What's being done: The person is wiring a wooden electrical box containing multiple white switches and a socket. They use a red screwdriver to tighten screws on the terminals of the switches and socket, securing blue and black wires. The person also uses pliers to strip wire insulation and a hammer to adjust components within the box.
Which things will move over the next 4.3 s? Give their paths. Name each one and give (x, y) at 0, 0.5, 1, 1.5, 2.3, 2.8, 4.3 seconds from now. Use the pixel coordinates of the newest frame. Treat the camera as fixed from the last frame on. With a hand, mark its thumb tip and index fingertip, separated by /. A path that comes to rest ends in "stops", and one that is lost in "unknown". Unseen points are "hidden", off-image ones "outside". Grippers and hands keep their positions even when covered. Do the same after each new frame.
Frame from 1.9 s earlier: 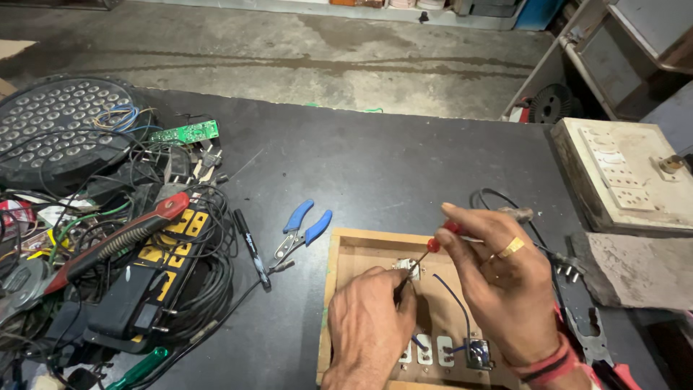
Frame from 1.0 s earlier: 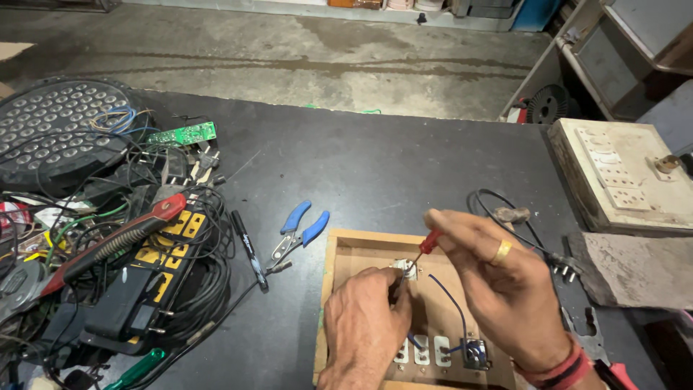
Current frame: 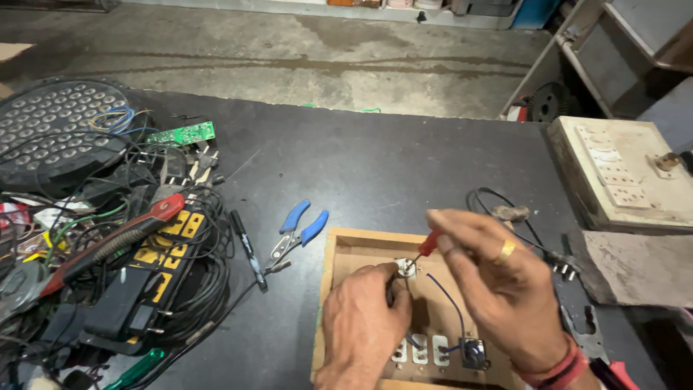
red screwdriver: (426, 249) (495, 298) (487, 329) (467, 329) (464, 329) (455, 334) (429, 342)
left hand: (401, 289)/(394, 264) (411, 359)/(413, 339) (399, 343)/(411, 328) (408, 350)/(412, 336) (408, 353)/(411, 338) (411, 351)/(413, 339) (411, 356)/(407, 338)
right hand: (443, 251)/(434, 220) (523, 278)/(540, 250) (512, 328)/(529, 316) (462, 326)/(481, 303) (468, 325)/(487, 294) (444, 335)/(458, 304) (464, 322)/(443, 312)

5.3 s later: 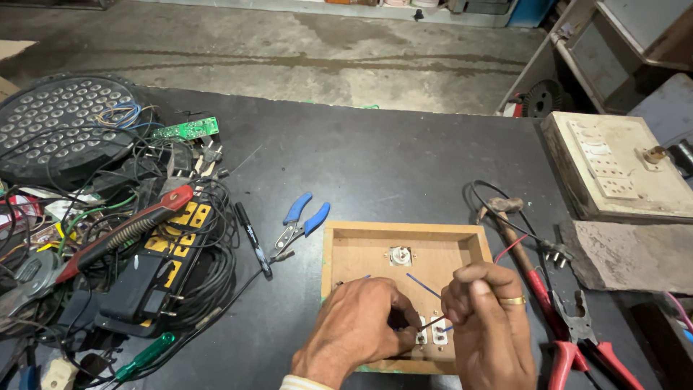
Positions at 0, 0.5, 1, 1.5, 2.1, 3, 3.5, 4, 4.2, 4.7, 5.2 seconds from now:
red screwdriver: (442, 317) (431, 327) (437, 317) (444, 307) (438, 310) (463, 316) (566, 298) (500, 298) (553, 286) (489, 286) (486, 290)
wooden switch box: (409, 296) (409, 296) (409, 296) (409, 296) (409, 296) (409, 296) (409, 296) (391, 277) stops
long blue wire: (430, 290) (430, 290) (430, 290) (430, 290) (430, 290) (430, 290) (430, 290) (406, 281) (420, 299) stops
short blue wire: hidden (400, 322) (398, 323) (413, 287) (414, 280) (437, 293) (532, 292) (525, 290) (521, 289) hidden hidden
left hand: (404, 341)/(409, 327) (406, 335)/(408, 323) (408, 333)/(408, 323) (409, 309)/(415, 298) (419, 298)/(417, 293) (424, 272)/(427, 269) (444, 327)/(433, 282) (421, 291)/(408, 287) (424, 312)/(419, 304) (426, 322)/(420, 302) (427, 322)/(419, 302)
right hand: (481, 291)/(467, 275) (458, 322)/(448, 303) (462, 325)/(453, 318) (460, 300)/(451, 275) (457, 318)/(442, 289) (433, 304)/(426, 294) (530, 290)/(555, 304) (471, 294)/(486, 292) (562, 234)/(527, 220) (488, 282)/(502, 256) (474, 289)/(498, 262)

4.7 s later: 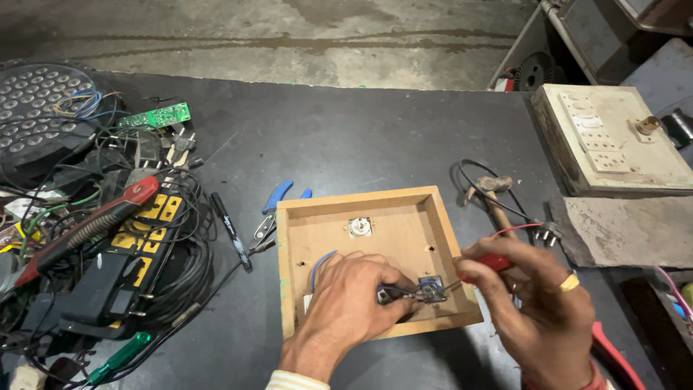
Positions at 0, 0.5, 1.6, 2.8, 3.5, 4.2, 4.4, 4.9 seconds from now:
red screwdriver: (472, 273) (469, 277) (466, 278) (466, 289) (439, 288) (455, 275) (449, 283) (457, 278)
right hand: (471, 269)/(485, 242) (458, 276)/(482, 248) (454, 271)/(479, 247) (472, 280)/(479, 264) (486, 279)/(467, 280) (469, 263)/(471, 233) (463, 280)/(463, 252) (473, 272)/(473, 248)

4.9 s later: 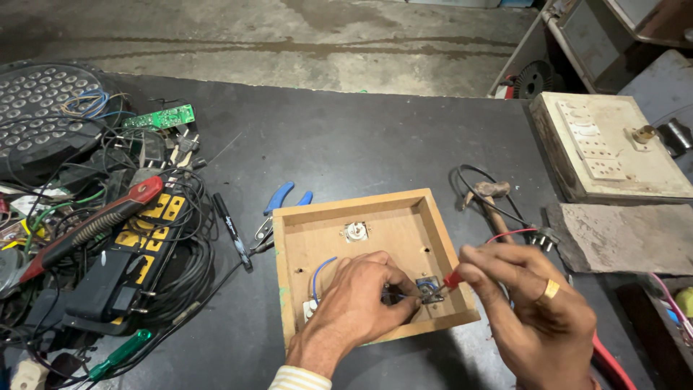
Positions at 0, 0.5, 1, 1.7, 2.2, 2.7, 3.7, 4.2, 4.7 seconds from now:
red screwdriver: (454, 280) (448, 286) (452, 279) (488, 297) (611, 283) (575, 281) (483, 274) (480, 278) (465, 283)
long blue wire: (400, 295) (400, 296) (401, 297) (392, 272) (521, 226) (468, 255) stops
left hand: (412, 307)/(409, 297) (411, 307)/(408, 298) (408, 307)/(406, 298) (428, 280)/(420, 275) (404, 277)/(397, 265) (424, 298)/(417, 280) (416, 295)/(414, 286) stops
right hand: (470, 273)/(471, 250) (458, 288)/(460, 263) (473, 288)/(463, 254) (444, 288)/(438, 274) (566, 259)/(572, 263) (572, 241)/(563, 237) (479, 271)/(496, 240) (466, 274)/(485, 249) (468, 270)/(480, 254)

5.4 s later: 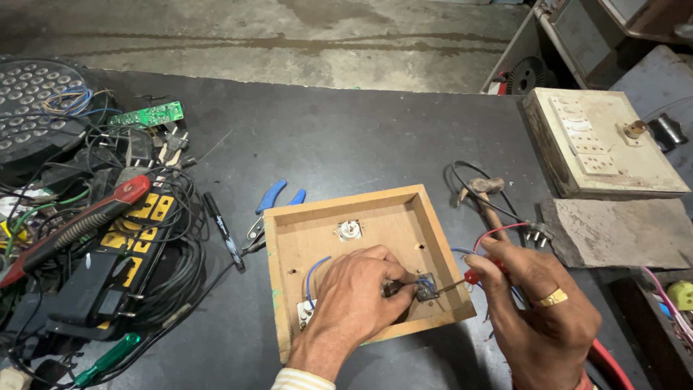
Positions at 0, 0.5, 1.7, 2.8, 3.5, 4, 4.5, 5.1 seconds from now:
red screwdriver: (473, 276) (468, 278) (454, 285) (459, 269) (462, 268) (466, 266) (467, 268) (481, 274)
right hand: (476, 264)/(490, 242) (469, 265)/(484, 244) (503, 248)/(487, 243) (476, 262)/(475, 235) (480, 264)/(476, 238) (489, 260)/(485, 233) (483, 266)/(478, 237) (441, 264)/(448, 246)

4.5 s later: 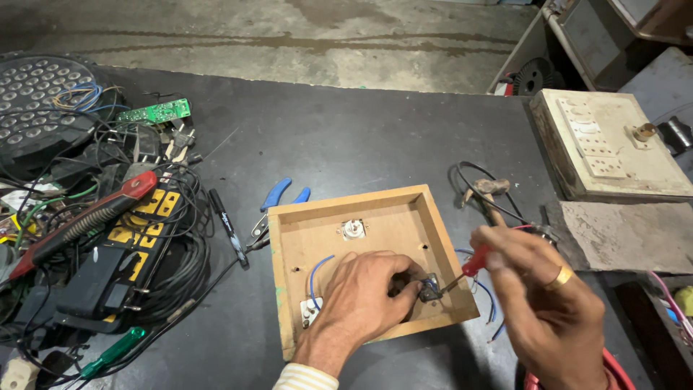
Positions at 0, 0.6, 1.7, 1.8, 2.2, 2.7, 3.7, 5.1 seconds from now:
red screwdriver: (472, 266) (486, 274) (447, 270) (446, 276) (441, 276) (434, 277) (420, 277) (422, 273)
short blue jumper wire: (426, 283) hidden (403, 286) stops
left hand: (416, 289)/(415, 279) (426, 294)/(420, 285) (396, 277)/(408, 267) (397, 278)/(408, 269) (395, 281)/(408, 268) (392, 284)/(407, 269) (404, 281)/(401, 269) (400, 274)/(405, 262)
right hand: (489, 265)/(484, 236) (446, 263)/(453, 245) (464, 269)/(481, 244) (460, 270)/(476, 244) (451, 269)/(460, 242) (436, 271)/(452, 240) (432, 264)/(411, 248) (434, 272)/(427, 245)

